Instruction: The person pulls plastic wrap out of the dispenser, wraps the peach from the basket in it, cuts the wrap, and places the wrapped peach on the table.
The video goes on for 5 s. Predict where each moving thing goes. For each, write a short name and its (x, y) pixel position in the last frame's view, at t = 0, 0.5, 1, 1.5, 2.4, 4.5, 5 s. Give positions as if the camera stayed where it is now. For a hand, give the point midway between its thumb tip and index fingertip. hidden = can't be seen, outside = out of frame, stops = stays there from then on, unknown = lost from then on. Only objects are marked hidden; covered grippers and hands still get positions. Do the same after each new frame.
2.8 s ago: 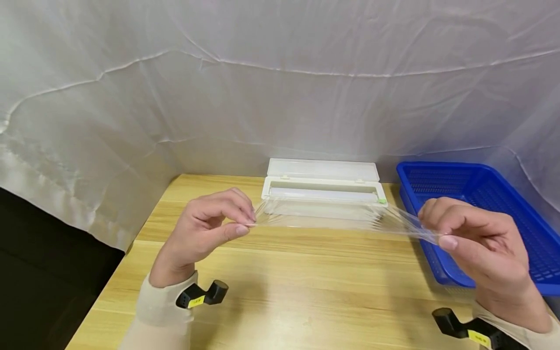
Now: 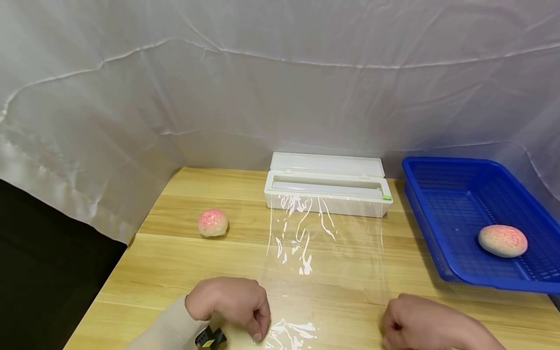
left hand: (260, 337) (287, 272) (287, 267) (285, 253) (281, 249) (281, 250) unknown
right hand: (395, 342) (363, 279) (367, 272) (369, 259) (368, 254) unknown

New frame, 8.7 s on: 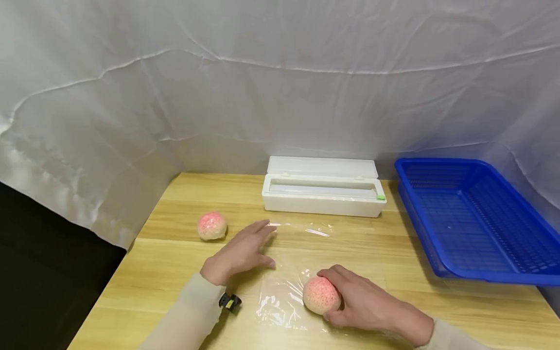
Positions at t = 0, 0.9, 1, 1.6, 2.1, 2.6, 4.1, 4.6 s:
pink and cream peach: (321, 295) (323, 294) (322, 294) (319, 295) (320, 290) (320, 285) (320, 271) (319, 269)
clear plastic wrap sheet: (323, 267) (324, 266) (324, 265) (326, 262) (326, 260) (325, 251) (321, 245) (321, 245)
left hand: (279, 251) (295, 325) (296, 323) (299, 312) (295, 305) (319, 294) (290, 261) unknown
right hand: (322, 297) (323, 295) (324, 294) (321, 308) (323, 291) (321, 280) (320, 258) (320, 256)

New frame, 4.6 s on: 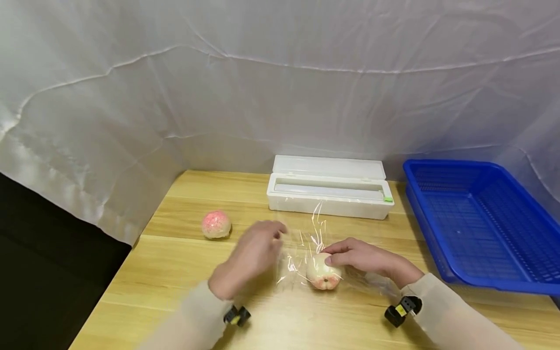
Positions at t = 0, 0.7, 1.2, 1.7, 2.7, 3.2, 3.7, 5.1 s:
pink and cream peach: (324, 271) (327, 267) (322, 260) (321, 251) (322, 243) (324, 244) (325, 237) (324, 220)
clear plastic wrap sheet: (326, 249) (327, 249) (325, 240) (324, 237) (318, 236) (327, 236) (326, 232) (325, 219)
right hand: (324, 258) (330, 247) (323, 261) (320, 251) (325, 237) (324, 234) (331, 219) (326, 219)

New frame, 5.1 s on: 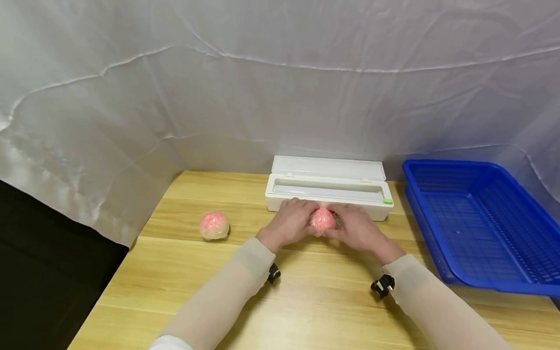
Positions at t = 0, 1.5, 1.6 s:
clear plastic wrap sheet: (324, 220) (336, 227) (337, 227)
right hand: (325, 220) (364, 207) (376, 204)

